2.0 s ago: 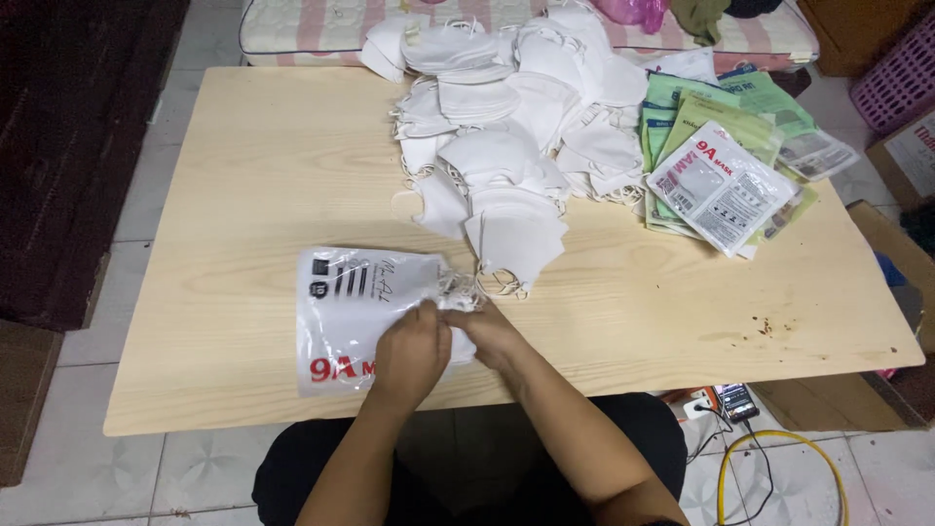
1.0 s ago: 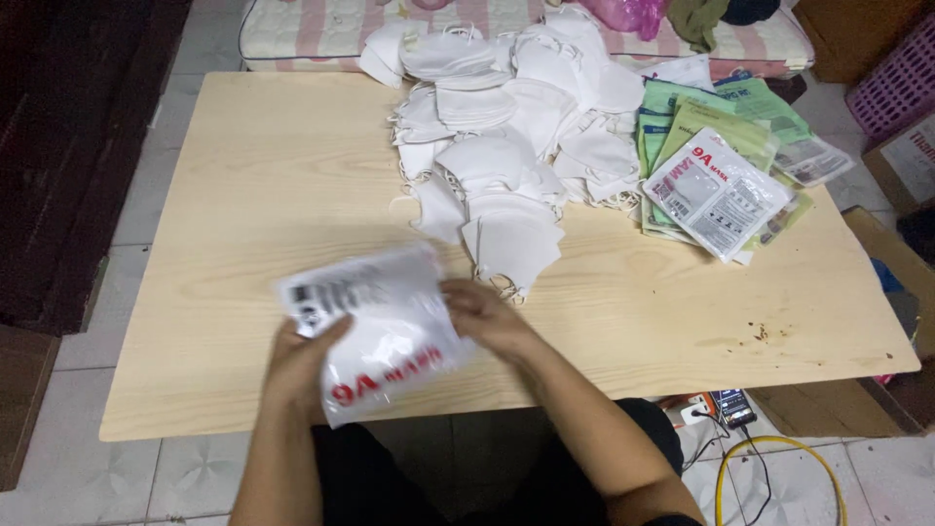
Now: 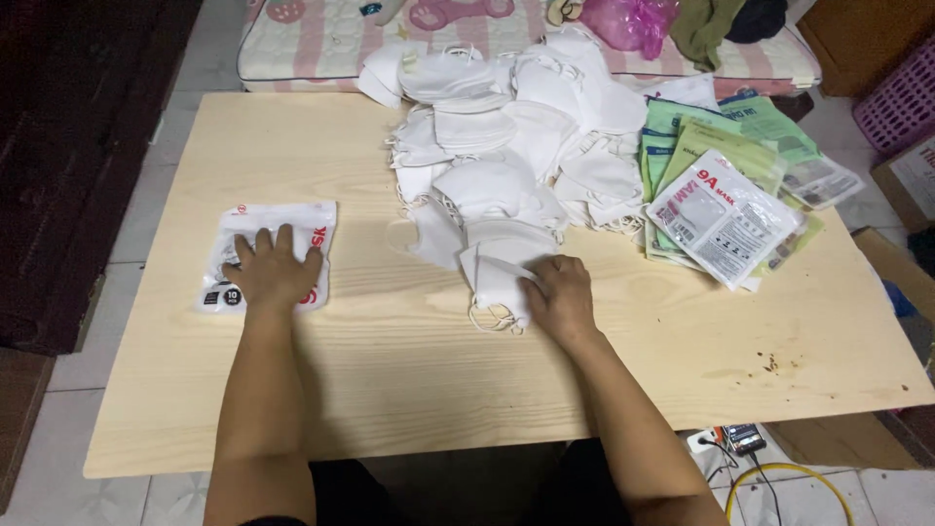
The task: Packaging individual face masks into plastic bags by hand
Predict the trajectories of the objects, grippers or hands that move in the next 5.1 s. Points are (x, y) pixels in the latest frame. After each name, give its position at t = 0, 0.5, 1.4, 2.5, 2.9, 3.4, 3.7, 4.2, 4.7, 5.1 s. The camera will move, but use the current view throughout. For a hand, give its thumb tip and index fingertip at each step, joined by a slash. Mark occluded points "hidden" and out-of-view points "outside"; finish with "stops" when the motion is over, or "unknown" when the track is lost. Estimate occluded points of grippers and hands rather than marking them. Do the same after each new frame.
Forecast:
stack of white face masks: (504, 288) (484, 345) (452, 331) (464, 335) (459, 336) (460, 327) (468, 327) (468, 332) (469, 347) (463, 345)
white face mask: hidden (514, 270) (522, 279) (505, 271) (498, 294) (489, 323) hidden hidden hidden hidden
left hand: (316, 249)/(287, 229) (471, 328)/(470, 303) (422, 311)/(435, 303) (421, 309)/(433, 317) (420, 302)/(433, 308) (412, 299)/(426, 305) (418, 310)/(426, 322) (429, 303)/(445, 309) (448, 316)/(457, 315) (439, 312)/(452, 310)
right hand: (524, 281)/(530, 269) (492, 334)/(492, 322) (564, 268)/(569, 262) (535, 283)/(545, 271) (532, 281)/(539, 274) (514, 299)/(513, 293) (501, 305)/(504, 300) (497, 308)/(500, 303) (511, 282)/(519, 245) (516, 270)/(528, 255)

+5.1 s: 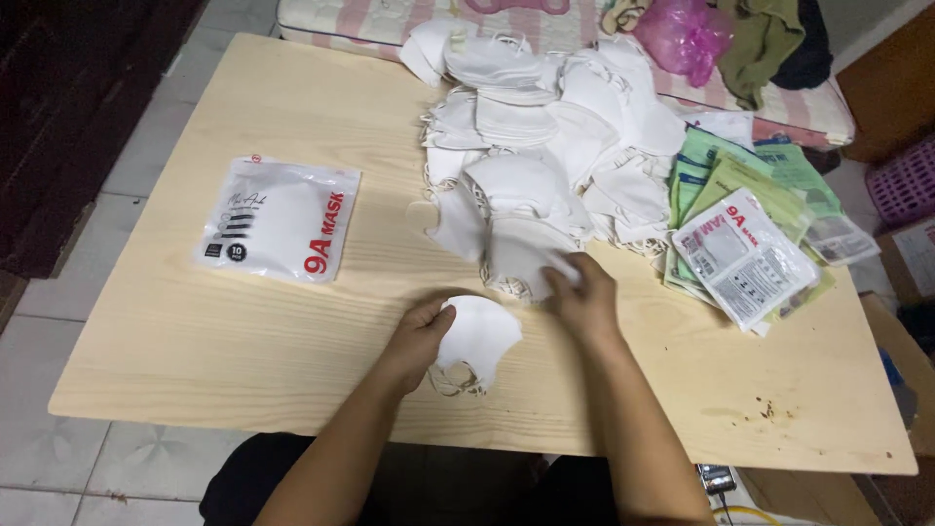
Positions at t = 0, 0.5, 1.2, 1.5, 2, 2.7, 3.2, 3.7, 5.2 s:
stack of white face masks: (475, 339) (476, 331) (472, 355) (466, 363) (476, 344) (467, 330) (473, 333) stops
white face mask: (526, 260) (489, 323) hidden hidden hidden hidden hidden hidden hidden
white face mask: hidden (525, 251) (525, 251) (525, 251) (525, 254) (525, 270) (480, 324) hidden hidden
left hand: (455, 301)/(467, 301) (445, 293)/(463, 294) (463, 313)/(477, 304) (458, 305)/(460, 283) (453, 310)/(465, 292) (449, 304)/(457, 296) (450, 298)/(459, 302) stops
right hand: (540, 272)/(553, 259) (494, 316)/(502, 313) (476, 321)/(467, 300) (465, 326)/(464, 296) (550, 267)/(566, 243) (570, 266)/(578, 261) (516, 295)/(521, 285) (543, 272)/(565, 261) (543, 273)/(559, 260)

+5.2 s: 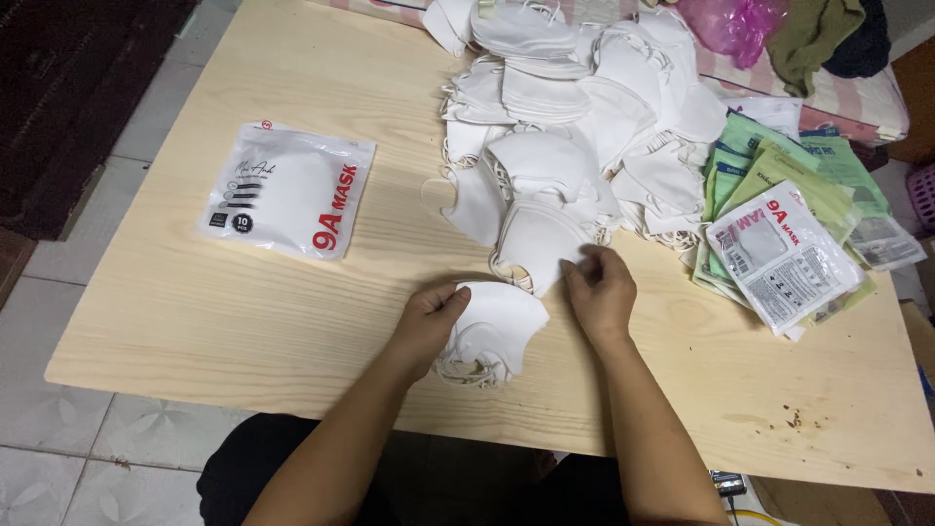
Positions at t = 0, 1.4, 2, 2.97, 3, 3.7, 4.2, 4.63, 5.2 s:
stack of white face masks: (494, 329) (493, 314) (495, 324) (495, 312) (495, 312) (496, 309) (496, 328) (481, 331) (485, 334)
white face mask: (538, 245) (504, 307) hidden hidden hidden hidden hidden hidden hidden
white face mask: hidden (544, 235) (537, 242) (509, 300) (508, 300) (511, 296) hidden hidden hidden
white face mask: hidden hidden hidden hidden hidden (543, 166) (544, 165) (560, 234) (558, 275)
left hand: (468, 286)/(477, 293) (462, 280)/(474, 291) (473, 302)/(473, 285) (454, 266)/(475, 287) (455, 268)/(475, 291) (451, 261)/(469, 281) (479, 289)/(485, 303) (470, 290)/(474, 304) (469, 296)/(472, 308)
right hand: (565, 266)/(584, 252) (541, 284)/(544, 283) (563, 268)/(591, 248) (554, 282)/(561, 274) (551, 283)/(559, 275) (554, 285)/(560, 278) (555, 214)/(565, 174) (565, 278)/(564, 257) (577, 286)/(596, 254)

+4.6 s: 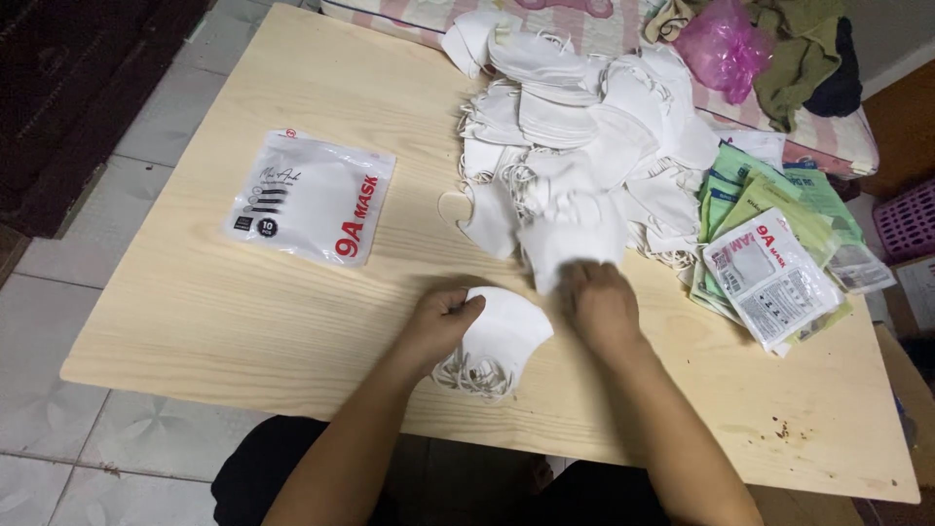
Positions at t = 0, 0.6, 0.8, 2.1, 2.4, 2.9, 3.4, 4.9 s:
stack of white face masks: (495, 338) (495, 342) (496, 342) (525, 372) (520, 358) (515, 357) (516, 357) (501, 358)
white face mask: (567, 248) (564, 287) (582, 296) (543, 373) hidden hidden hidden hidden
white face mask: hidden hidden hidden (595, 290) (595, 290) (595, 290) (594, 295) (597, 373)
left hand: (486, 298)/(488, 312) (481, 304)/(483, 316) (484, 303)/(487, 316) (525, 339)/(517, 358) (501, 318)/(497, 339) (497, 318)/(501, 332) stops
right hand: (572, 290)/(571, 270) (583, 297)/(601, 268) (619, 293)/(628, 268) (529, 342)/(536, 322) (621, 292)/(638, 269) (611, 290)/(646, 267) (619, 316)/(612, 275) (592, 345)/(590, 335)

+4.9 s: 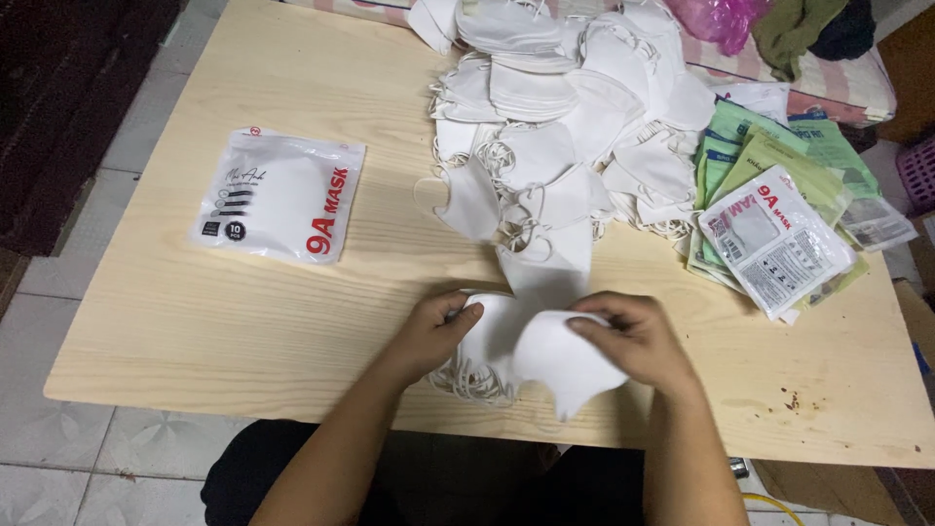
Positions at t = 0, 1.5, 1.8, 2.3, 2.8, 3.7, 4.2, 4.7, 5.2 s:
stack of white face masks: (485, 345) (483, 344) (506, 352) (496, 338) (495, 333) (485, 334) (494, 336) stops
white face mask: (567, 358) (544, 346) (524, 352) hidden hidden hidden hidden hidden hidden
white face mask: (551, 266) (551, 266) (551, 266) (560, 273) (561, 271) (559, 317) (506, 331) hidden hidden
white face mask: hidden hidden hidden hidden hidden (559, 245) (559, 245) (559, 266) (556, 249)
left hand: (475, 303)/(478, 319) (473, 303)/(480, 316) (483, 297)/(493, 324) (477, 302)/(481, 296) stops
right hand: (574, 327)/(571, 316) (549, 319)/(545, 302) (523, 327)/(517, 318) (585, 273)/(587, 260) (588, 266)/(596, 258) (605, 298)/(600, 288) (526, 312)/(522, 312) (592, 285)/(572, 258) (581, 272)/(577, 262)

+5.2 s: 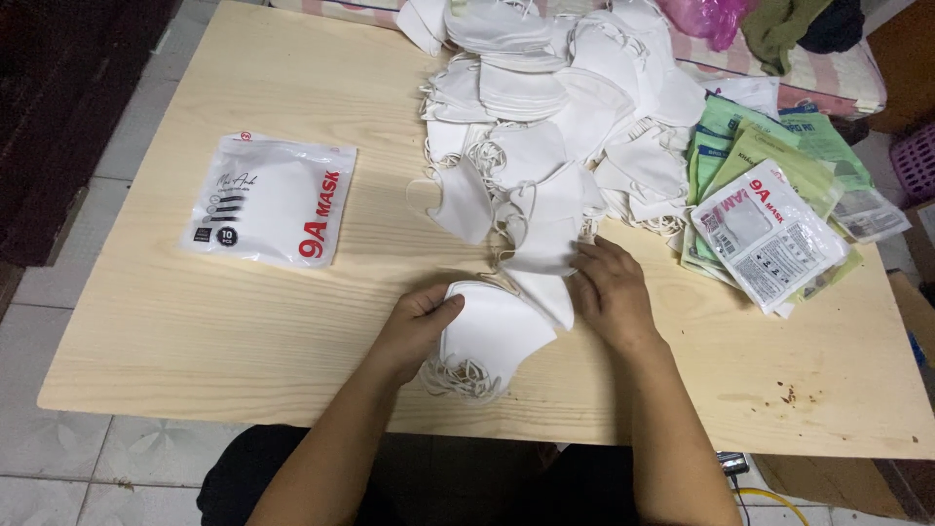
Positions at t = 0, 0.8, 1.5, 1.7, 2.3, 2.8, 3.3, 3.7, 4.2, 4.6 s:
stack of white face masks: (489, 335) (491, 342) (485, 341) (491, 334) (487, 333) (486, 333) (485, 333) (469, 333) (482, 337) (488, 334)
white face mask: (548, 248) (511, 337) (497, 340) hidden hidden hidden hidden hidden hidden hidden
white face mask: (544, 294) (544, 294) (544, 294) (544, 294) (532, 281) (559, 270) (612, 251) (534, 331) (492, 328) hidden
right hand: (574, 271)/(570, 261) (514, 308)/(507, 306) (500, 306)/(503, 304) (542, 275)/(532, 271) (527, 299)/(556, 257) (577, 270)/(603, 223) (606, 264)/(606, 252) (532, 307)/(530, 310) (494, 309)/(502, 315) (555, 247)/(596, 208)

